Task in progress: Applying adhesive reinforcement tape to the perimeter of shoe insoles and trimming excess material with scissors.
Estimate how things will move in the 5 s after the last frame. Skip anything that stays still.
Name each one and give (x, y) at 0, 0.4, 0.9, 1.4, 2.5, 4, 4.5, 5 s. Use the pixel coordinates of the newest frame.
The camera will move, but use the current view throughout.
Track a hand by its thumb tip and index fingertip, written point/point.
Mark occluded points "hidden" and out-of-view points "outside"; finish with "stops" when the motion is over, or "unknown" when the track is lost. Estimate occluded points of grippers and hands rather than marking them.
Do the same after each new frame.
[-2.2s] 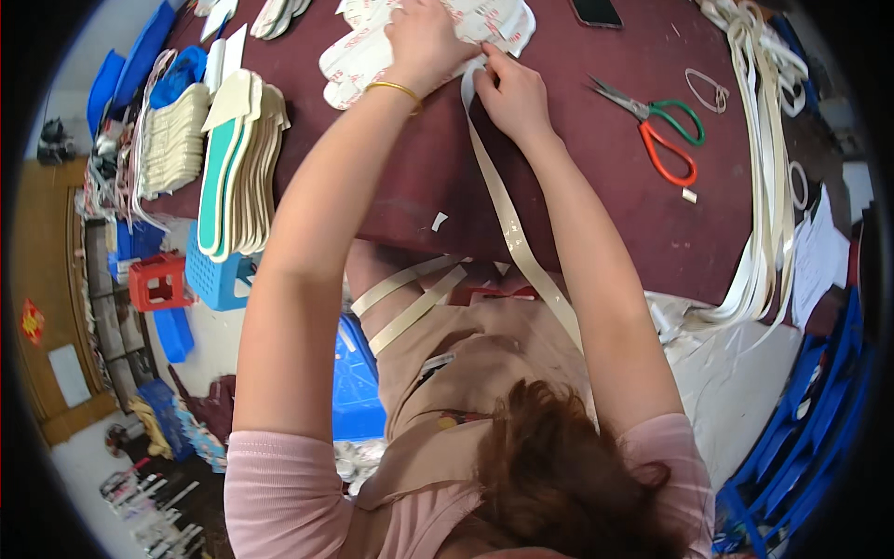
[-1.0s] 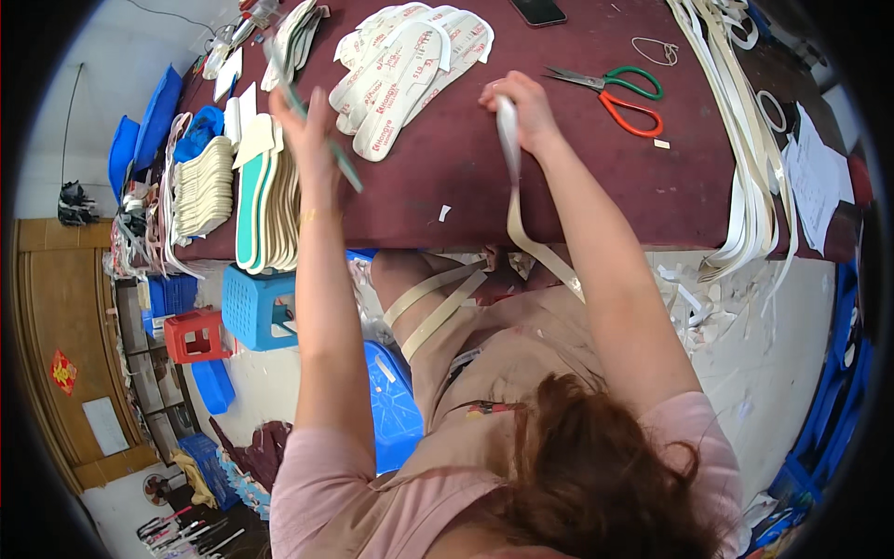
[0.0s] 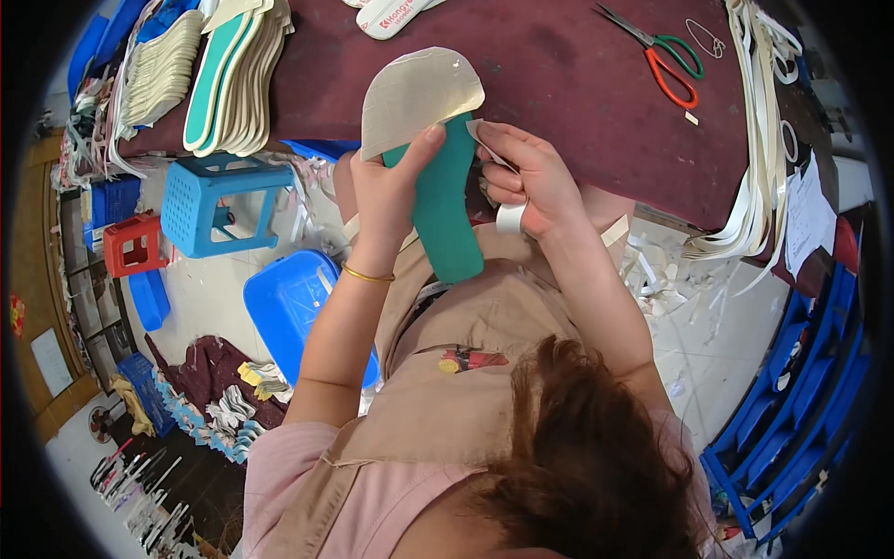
red and green handled scissors: (652, 45) (652, 45) (652, 45) (652, 45) (652, 45) (595, 90) (594, 138) (655, 29)
green insole with cream toe cap: (436, 161) (446, 155) (465, 114) (425, 92) (457, 170) (362, 143) (379, 149) (425, 133)
cream adhesive tape strip: (510, 217) (519, 201) (520, 165) (480, 154) (515, 224) (424, 90) (503, 71) (560, 87)
left hand: (436, 130)/(432, 121) (431, 121)/(430, 115) (470, 92)/(476, 89) (398, 72)/(444, 75) (450, 91)/(467, 87) (335, 97)/(350, 84) (348, 98)/(377, 79) (384, 69)/(412, 48)
right hand: (492, 127)/(479, 131) (481, 126)/(484, 131) (493, 82)/(489, 105) (492, 175)/(502, 188) (503, 144)/(503, 145) (601, 127)/(610, 84) (553, 132)/(553, 129) (534, 187)/(536, 184)

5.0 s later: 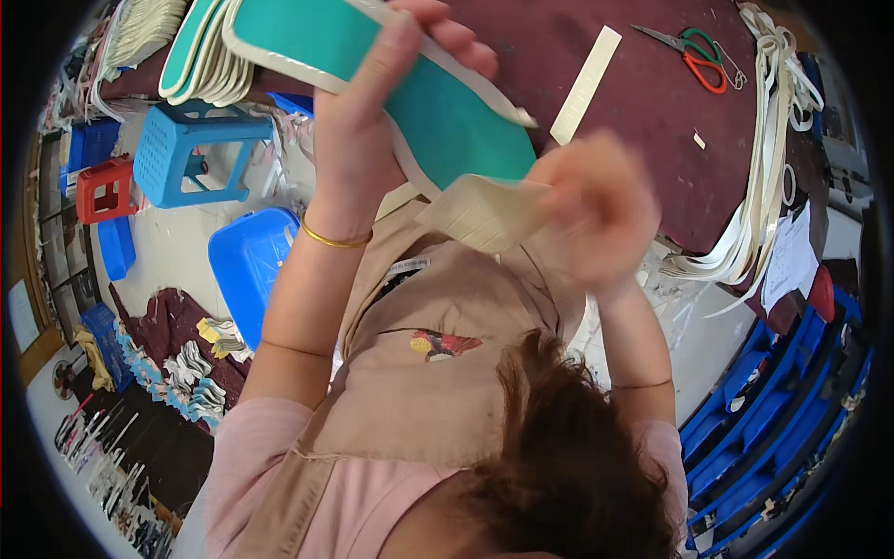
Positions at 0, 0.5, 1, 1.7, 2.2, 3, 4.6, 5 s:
green insole with cream toe cap: (419, 105) (492, 168) (558, 121) (507, 105) (399, 45) (165, 88) stops
cream adhesive tape strip: hidden hidden hidden hidden hidden hidden (495, 167) (444, 210)
bunch of cream tape strips: (390, 191) (390, 191) (390, 191) (390, 191) (390, 191) (390, 191) (285, 256) (357, 262)
left hand: (392, 27)/(428, 10) outside/(545, 20) (495, 135)/(515, 109) (481, 159)/(522, 165) (372, 70)/(467, 71) (154, 138)/(156, 130) (358, 207)/(366, 168) (312, 185)/(317, 174)
right hand: (538, 187)/(540, 184) (506, 191)/(476, 197) (634, 130)/(597, 179) (532, 59)/(506, 62) (451, 123)/(479, 63) (651, 278)/(653, 263) (374, 174)/(380, 180) (382, 294)/(372, 284)

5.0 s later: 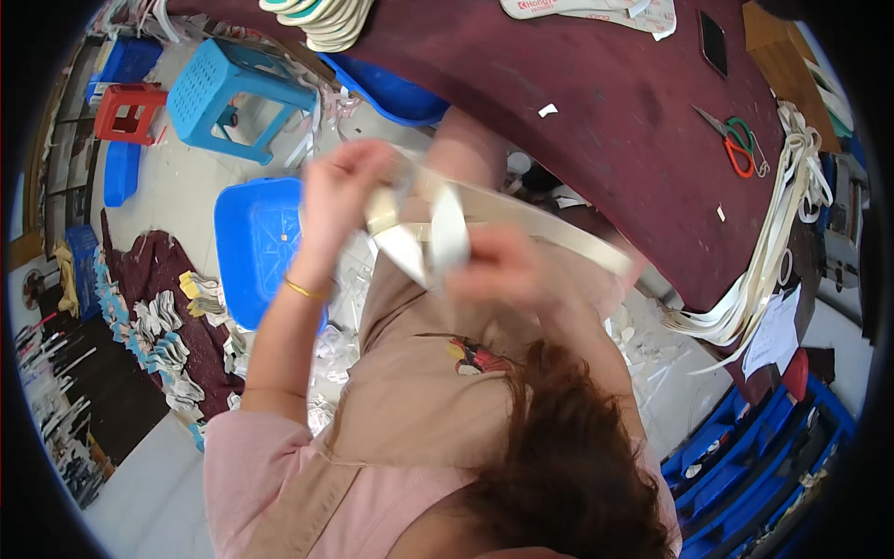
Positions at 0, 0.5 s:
cream adhesive tape strip: (517, 217) (640, 305)
bunch of cream tape strips: (412, 245) (451, 256)
left hand: (384, 156)/(388, 148) (409, 167)/(396, 133)
right hand: (448, 278)/(436, 268) (829, 323)/(825, 301)

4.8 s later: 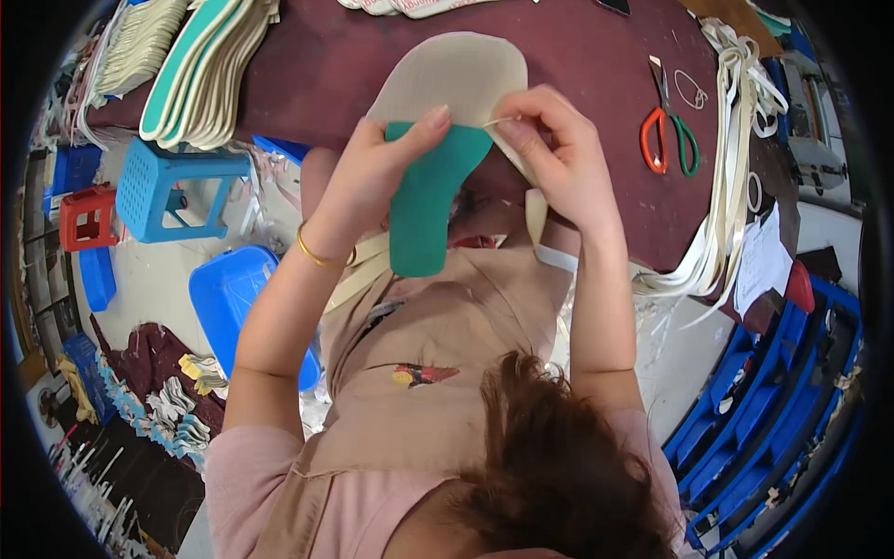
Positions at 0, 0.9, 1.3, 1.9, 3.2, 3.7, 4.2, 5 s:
red and green handled scissors: (665, 112) (665, 112) (665, 112) (665, 112) (665, 112) (665, 112) (665, 112) (549, 252)
green insole with cream toe cap: (440, 147) (496, 155) (539, 140) (606, 81) (559, 152) (565, 146) (411, 140) (454, 157)
cream adhesive tape strip: (536, 217) (578, 257) (585, 135) (607, 241) (602, 237) (627, 153) (568, 200) (570, 199)
left hand: (447, 119)/(456, 115) (518, 135)/(513, 119) (573, 102)/(564, 99) (646, 63)/(654, 87) (634, 71)/(627, 102) (624, 7)/(679, 82) (358, 31)/(440, 46) (420, 99)/(469, 100)
right hand: (504, 124)/(507, 117) (553, 142)/(556, 135) (577, 161)/(569, 179) (634, 147)/(632, 168) (636, 138)/(621, 143) (656, 151)/(640, 155) (596, 136)/(605, 119) (582, 298)/(495, 218)

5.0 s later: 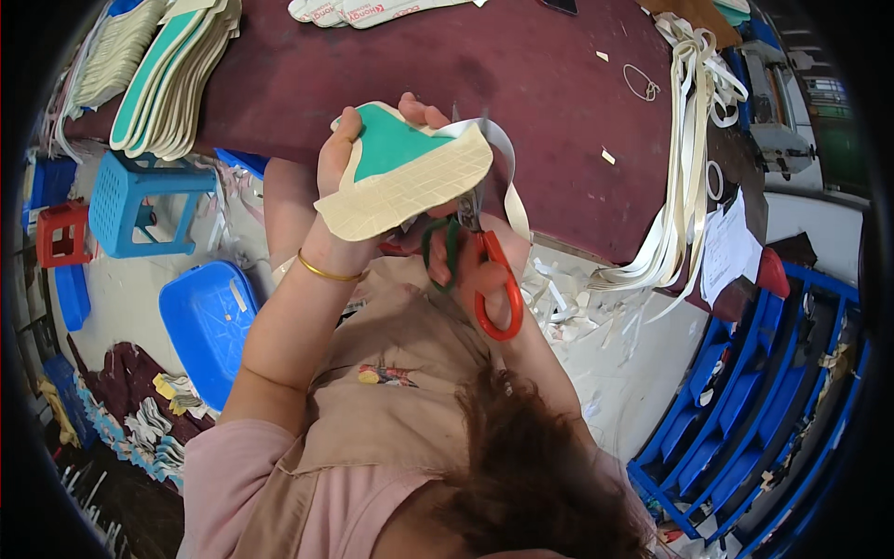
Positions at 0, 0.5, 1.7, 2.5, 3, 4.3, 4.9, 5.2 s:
red and green handled scissors: (471, 231) (612, 92) stops
green insole with cream toe cap: (398, 157) (375, 132) (434, 229) (457, 137) (365, 88) (252, 70) stops
cream adhesive tape strip: (511, 189) (522, 106) (522, 106) (522, 106) (522, 106) (722, 434) (481, 141) (477, 95)
left hand: (355, 98)/(399, 95) (375, 86)/(403, 55) (410, 56)/(419, 36) (459, 169)/(484, 162) (363, 91)/(407, 91) outside (446, 3)/outside outside
right hand: (515, 279)/(433, 210) (487, 173)/(499, 139) (451, 183)/(420, 187) (493, 106)/(471, 103) (408, 194)/(410, 151) unknown

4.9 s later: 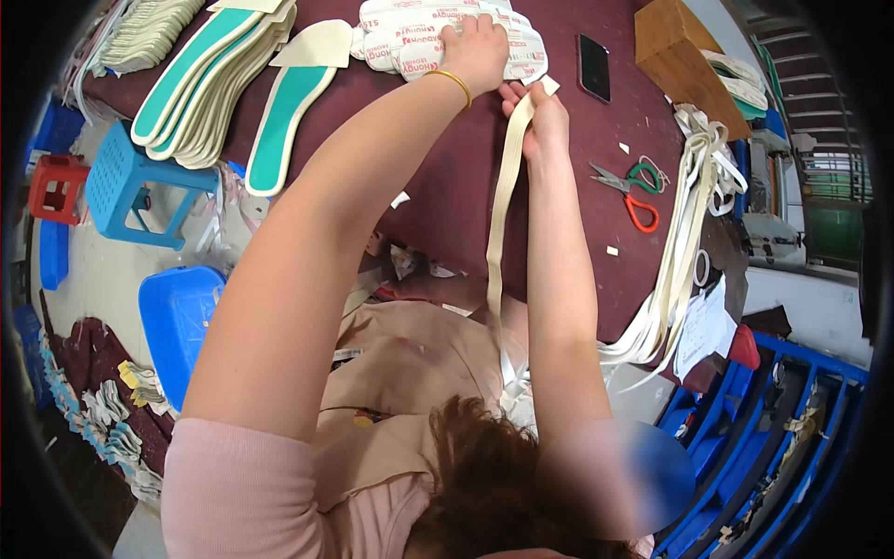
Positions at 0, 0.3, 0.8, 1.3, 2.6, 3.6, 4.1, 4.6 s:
green insole with cream toe cap: (468, 53) (478, 44) (497, 55) (500, 68) (404, 238) (462, 209) (446, 175) (542, 306)
cream adhesive tape strip: (500, 217) (505, 172) (503, 160) hidden (480, 318) (498, 271) (467, 246) (620, 331)
left hand: (492, 68)/(492, 35) (505, 69)/(497, 23) (505, 76)/(517, 60) (505, 86)/(517, 58) (425, 203)/(417, 180) (477, 206)/(474, 192) (458, 173)/(466, 183) (587, 328)/(583, 269)
right hand: (537, 81)/(525, 79) (558, 83)/(548, 82) (557, 81)/(546, 76) (532, 81)/(540, 75) (490, 228)/(468, 214) (521, 193)/(477, 209) (462, 256)/(462, 264) (584, 325)/(591, 307)

